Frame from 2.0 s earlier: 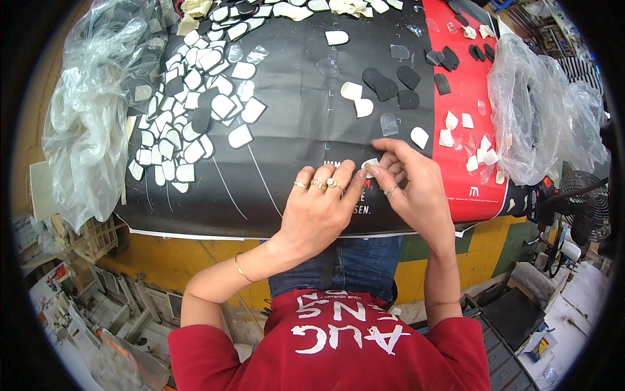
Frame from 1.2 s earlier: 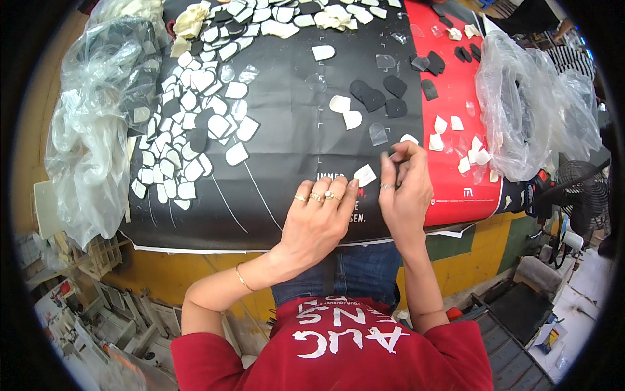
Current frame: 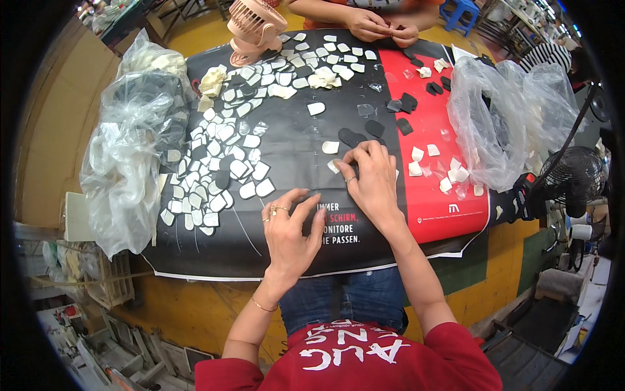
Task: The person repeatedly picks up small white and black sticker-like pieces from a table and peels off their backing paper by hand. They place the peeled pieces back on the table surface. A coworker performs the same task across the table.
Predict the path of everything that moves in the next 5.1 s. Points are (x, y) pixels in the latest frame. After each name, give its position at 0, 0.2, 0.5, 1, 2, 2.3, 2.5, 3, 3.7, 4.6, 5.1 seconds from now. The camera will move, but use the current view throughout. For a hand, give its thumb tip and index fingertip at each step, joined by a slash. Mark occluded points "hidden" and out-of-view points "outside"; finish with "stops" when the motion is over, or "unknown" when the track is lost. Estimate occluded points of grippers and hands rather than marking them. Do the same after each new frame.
white sticker piece: (334, 166) (336, 205) (348, 207) (387, 199) (399, 192) (374, 207) (360, 200) (348, 203) stops
black rounded piece: (374, 128) (374, 128) (374, 128) (374, 128) (354, 196) (350, 194) (350, 194) (344, 203) (345, 204) hidden hidden
left hand: (320, 212)/(315, 197) (328, 214)/(324, 192) (346, 216)/(348, 200) (374, 214)/(377, 194) (359, 205)/(352, 188) (337, 231)/(338, 211) (345, 225)/(344, 203) (345, 232)/(340, 211) stops
right hand: (340, 166)/(350, 162) (345, 202)/(353, 194) (361, 216)/(364, 197) (391, 200)/(385, 197) (400, 192)/(399, 183) (380, 203)/(380, 198) (368, 196)/(368, 191) (356, 200)/(357, 195) (356, 199)/(357, 193) (357, 201)/(355, 194) (352, 199)/(359, 172)

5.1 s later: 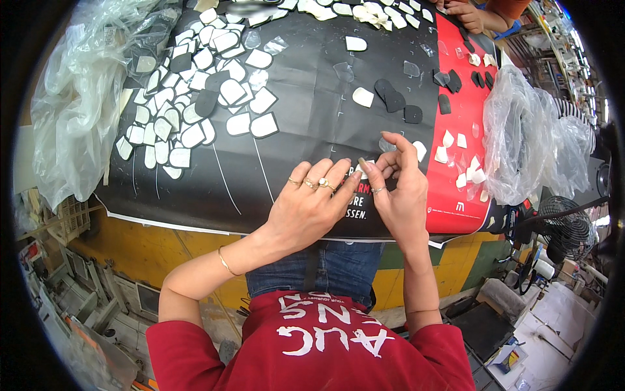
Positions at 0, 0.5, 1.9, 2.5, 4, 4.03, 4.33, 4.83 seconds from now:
white sticker piece: (363, 170) (365, 168) (266, 85) stops
white sticker piece: (362, 97) (362, 97) (361, 92) (392, 212) (378, 189) stops
black rounded piece: (412, 114) (412, 114) (368, 168) (385, 189) (369, 185) (369, 185) (369, 185) hidden
left hand: (342, 196)/(352, 172) (338, 193)/(352, 173) (353, 94)/(350, 78) (382, 213)/(375, 201) (355, 208)/(363, 193) (355, 208)/(363, 193) (356, 209)/(362, 192) (353, 207)/(367, 189)
right hand: (364, 164)/(384, 136) (378, 153)/(401, 138) (366, 170)/(378, 180) (382, 223)/(384, 204) (379, 184)/(382, 179) stops

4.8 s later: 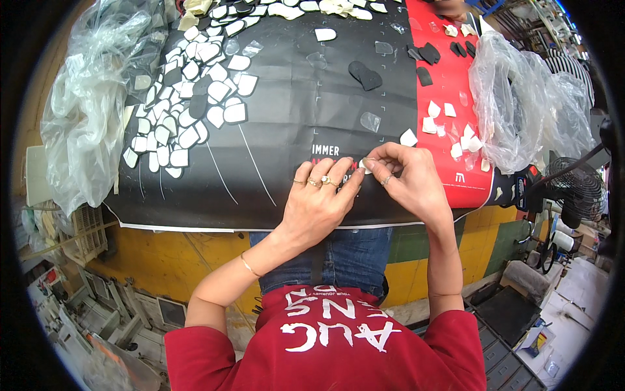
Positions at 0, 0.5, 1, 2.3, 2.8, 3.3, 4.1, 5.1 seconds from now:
white sticker piece: (365, 166) (365, 165) (367, 162) hidden (254, 105) stops
white sticker piece: (434, 109) (434, 109) (434, 109) (434, 109) (434, 109) (439, 111) (381, 205) (400, 165)
black rounded piece: (370, 80) (370, 80) (370, 80) (371, 62) (333, 151) stops
left hand: (349, 190)/(358, 170) (348, 191)/(356, 171) (346, 191)/(357, 171) (361, 74)/(363, 62) (328, 147)/(329, 132) (358, 165)/(361, 143) (358, 221)/(372, 217) (378, 169)/(380, 160)
right hand: (369, 164)/(373, 160) (370, 160)/(380, 162) (372, 152)/(386, 150) (368, 159)/(374, 155) (441, 126)/(438, 104) (437, 118)/(448, 83) (378, 206)/(386, 195) (399, 189)/(410, 183)

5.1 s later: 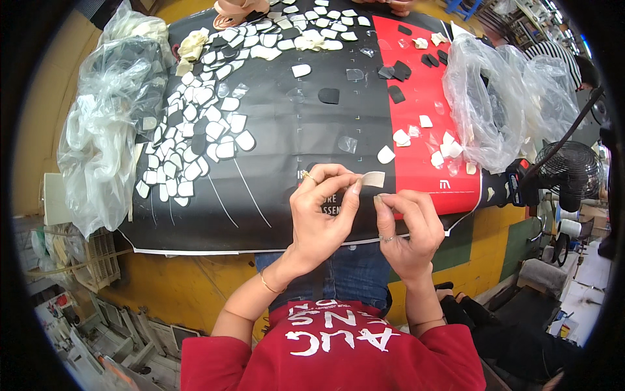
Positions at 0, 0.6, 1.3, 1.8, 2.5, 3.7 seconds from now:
white sticker piece: (373, 179) (387, 179) (384, 172) (379, 173) (383, 168) (400, 174)
left hand: (356, 185)/(357, 177) (373, 192)/(377, 180) (370, 184)/(373, 175) (368, 174)/(368, 168) (371, 173)/(373, 167) (339, 123)/(338, 111)
right hand: (377, 202)/(386, 195) (386, 191)/(388, 185) (384, 185)/(386, 179) (380, 184)/(384, 179) (384, 180)/(388, 175) (406, 185)/(405, 185)

